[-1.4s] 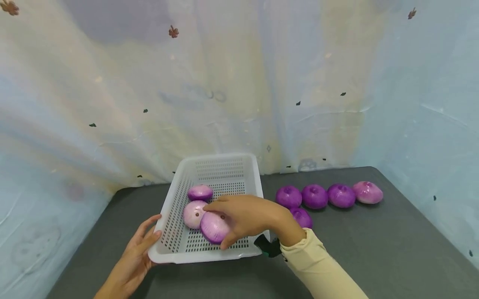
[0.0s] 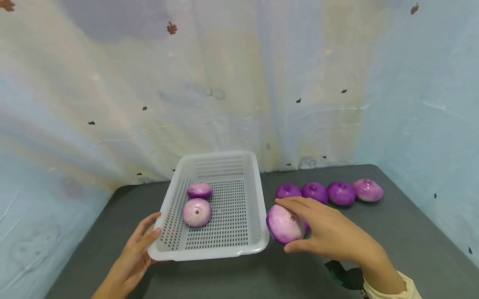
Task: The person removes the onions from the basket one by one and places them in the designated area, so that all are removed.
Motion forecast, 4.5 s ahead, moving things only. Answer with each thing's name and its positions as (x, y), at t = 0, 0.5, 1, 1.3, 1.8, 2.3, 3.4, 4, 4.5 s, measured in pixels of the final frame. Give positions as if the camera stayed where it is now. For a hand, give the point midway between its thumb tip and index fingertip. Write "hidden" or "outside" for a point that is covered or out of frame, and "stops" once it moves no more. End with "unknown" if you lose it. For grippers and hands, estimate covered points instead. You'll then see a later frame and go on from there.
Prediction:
purple onion with pale underside: (286, 224) (298, 215) (306, 209) (309, 209) (310, 206) (312, 207) (314, 204) (318, 202) (322, 201)
right hand: (277, 226) (290, 217) (296, 209) (299, 210) (302, 207) (308, 208) (306, 206) (313, 205) (314, 204)

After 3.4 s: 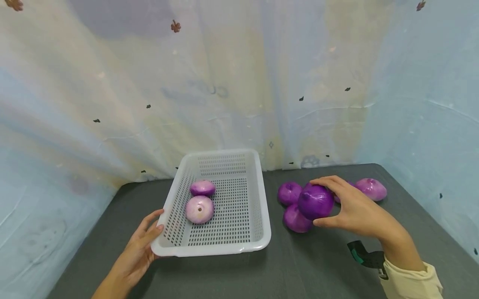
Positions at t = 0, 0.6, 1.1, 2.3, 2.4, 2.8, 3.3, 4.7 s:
purple onion with pale underside: (316, 203) (320, 201) (324, 200) (333, 205) (333, 205) (331, 209) (330, 212) (329, 215)
right hand: (308, 204) (315, 203) (316, 203) (328, 206) (327, 206) (326, 211) (325, 213) (321, 217)

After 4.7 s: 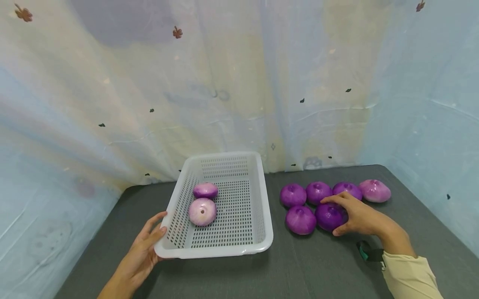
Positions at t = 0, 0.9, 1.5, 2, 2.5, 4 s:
right hand: (324, 219) (322, 208) (251, 194) (214, 199) (194, 207) (198, 222)

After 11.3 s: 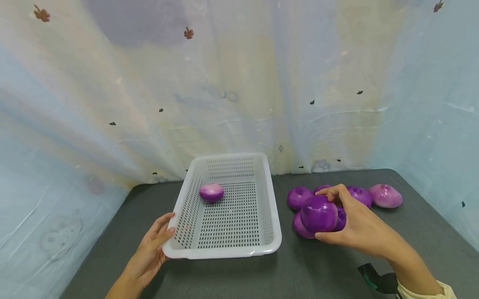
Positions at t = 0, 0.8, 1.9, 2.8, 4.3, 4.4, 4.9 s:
purple onion with pale underside: (319, 215) (319, 211) (326, 204) (349, 205) (379, 223) (378, 223) (375, 223)
right hand: (318, 220) (320, 218) (320, 204) (343, 205) (378, 223) (377, 224) (372, 225)

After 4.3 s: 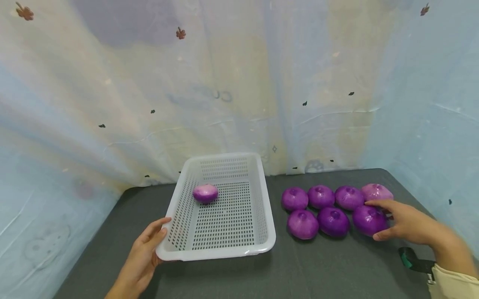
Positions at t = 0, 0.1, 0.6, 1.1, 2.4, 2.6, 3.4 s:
right hand: (369, 221) (368, 221) (364, 222) (362, 220) (340, 201) (311, 189) (214, 182)

